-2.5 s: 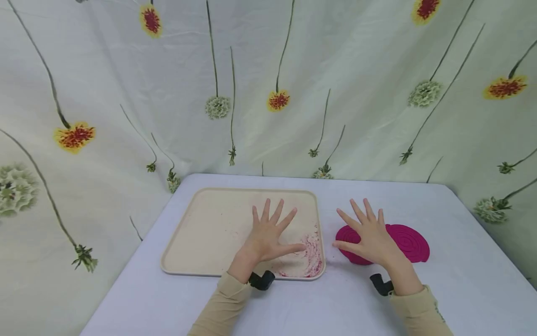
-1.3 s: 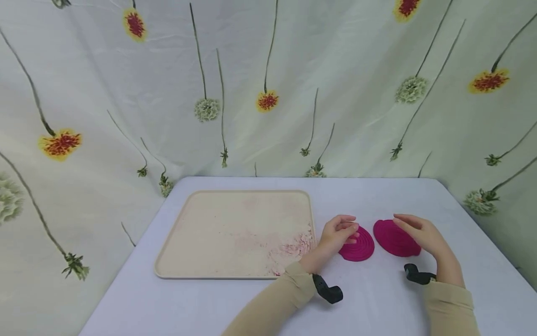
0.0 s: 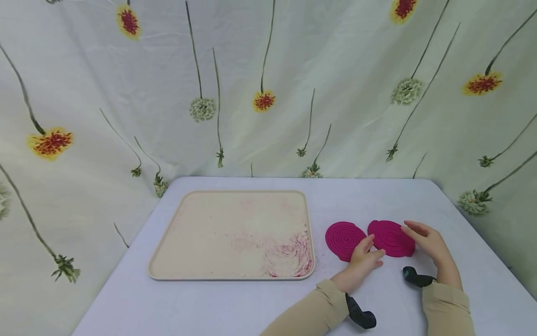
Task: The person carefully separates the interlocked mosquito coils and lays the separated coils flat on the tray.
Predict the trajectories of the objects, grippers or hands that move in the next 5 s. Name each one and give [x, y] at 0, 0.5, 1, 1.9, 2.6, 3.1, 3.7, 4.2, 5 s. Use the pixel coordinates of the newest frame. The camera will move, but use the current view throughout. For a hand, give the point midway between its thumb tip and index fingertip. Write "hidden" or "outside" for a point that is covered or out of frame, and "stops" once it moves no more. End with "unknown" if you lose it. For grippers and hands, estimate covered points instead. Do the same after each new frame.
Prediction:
interlocked pair of pink mosquito coils: [391, 238] [392, 239] [393, 237] [361, 215] [315, 211] [302, 216] [301, 220] [304, 222] [302, 209]
left hand: [369, 242] [369, 243] [368, 242] [334, 224] [281, 211] [268, 207] [270, 206] [277, 206] [289, 207]
right hand: [393, 224] [393, 227] [396, 224] [369, 203] [326, 203] [314, 210] [314, 215] [309, 213] [298, 208]

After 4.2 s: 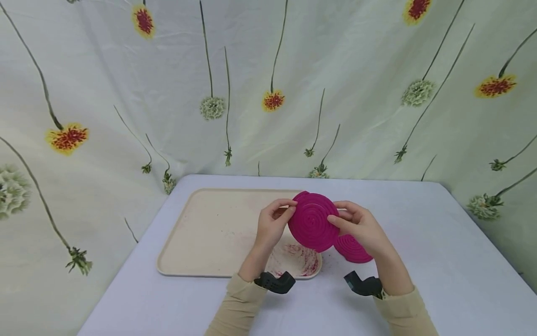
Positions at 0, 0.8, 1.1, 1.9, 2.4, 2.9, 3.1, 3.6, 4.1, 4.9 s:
interlocked pair of pink mosquito coils: [314, 221] [313, 208] [316, 207] [317, 211] [317, 211] [315, 213] [315, 214] [319, 213] [321, 215] [319, 218]
left hand: [286, 205] [297, 206] [300, 206] [302, 209] stops
right hand: [318, 213] [307, 207] [308, 206] [307, 210] stops

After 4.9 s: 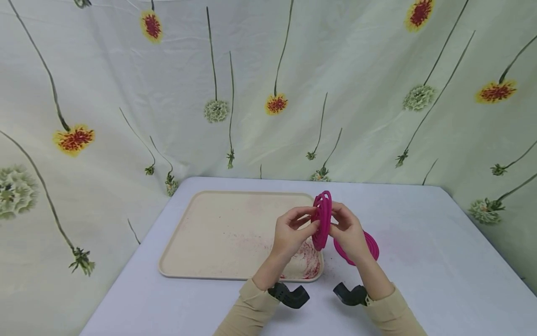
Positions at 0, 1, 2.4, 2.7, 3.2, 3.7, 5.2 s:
interlocked pair of pink mosquito coils: [322, 220] [320, 221] [322, 212] [319, 213] [317, 225] [317, 222] [323, 192]
left hand: [306, 214] [305, 214] [277, 202] [279, 207] [280, 220] [282, 215] [292, 202]
right hand: [311, 214] [312, 217] [324, 208] [329, 208] [332, 217] [331, 216] [336, 198]

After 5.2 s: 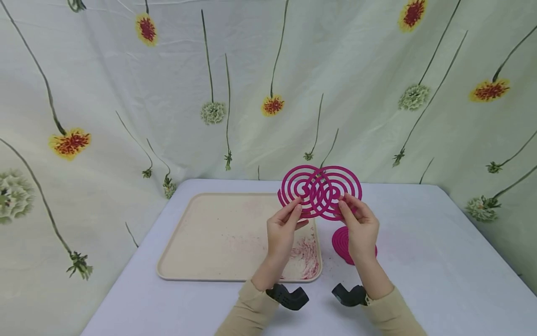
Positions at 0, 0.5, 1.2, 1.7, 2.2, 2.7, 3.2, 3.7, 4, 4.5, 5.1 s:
interlocked pair of pink mosquito coils: [320, 192] [318, 213] [317, 200] [321, 197] [322, 206] [321, 202] [323, 191] [323, 193] [324, 212] [325, 219] [320, 213]
left hand: [289, 202] [281, 206] [277, 198] [288, 202] [280, 203] [280, 201] [282, 199] [288, 206] [283, 211] [283, 216] [278, 210]
right hand: [332, 198] [330, 211] [328, 203] [328, 200] [334, 205] [333, 200] [332, 198] [336, 200] [337, 207] [338, 215] [335, 214]

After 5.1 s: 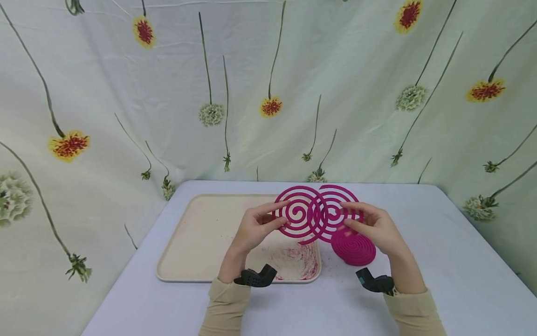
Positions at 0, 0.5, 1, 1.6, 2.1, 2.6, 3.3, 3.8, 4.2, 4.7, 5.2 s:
interlocked pair of pink mosquito coils: [318, 214] [315, 197] [313, 200] [314, 198] [319, 192] [319, 204] [315, 204] [313, 197] [314, 201] [314, 209] [311, 206]
left hand: [276, 211] [281, 201] [274, 199] [273, 199] [287, 205] [280, 204] [280, 202] [287, 203] [283, 200] [277, 204] [277, 203]
right hand: [333, 215] [322, 204] [325, 205] [329, 203] [331, 199] [337, 205] [332, 205] [330, 203] [326, 209] [328, 210] [328, 206]

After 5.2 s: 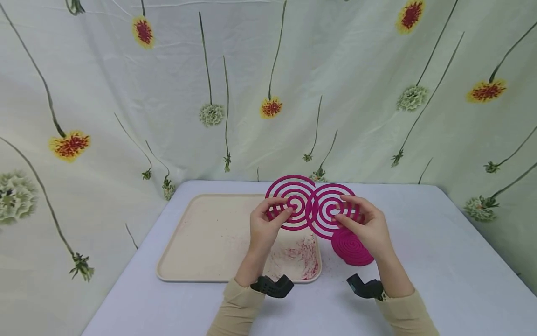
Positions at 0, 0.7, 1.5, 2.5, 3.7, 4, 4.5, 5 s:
interlocked pair of pink mosquito coils: [311, 206] [315, 201] [315, 223] [311, 203] [316, 220] [317, 204] [317, 202] [317, 206]
left hand: [278, 203] [280, 201] [281, 215] [275, 201] [278, 208] [273, 197] stops
right hand: [328, 206] [331, 202] [331, 215] [327, 205] [334, 212] [338, 201] [336, 202] [340, 200]

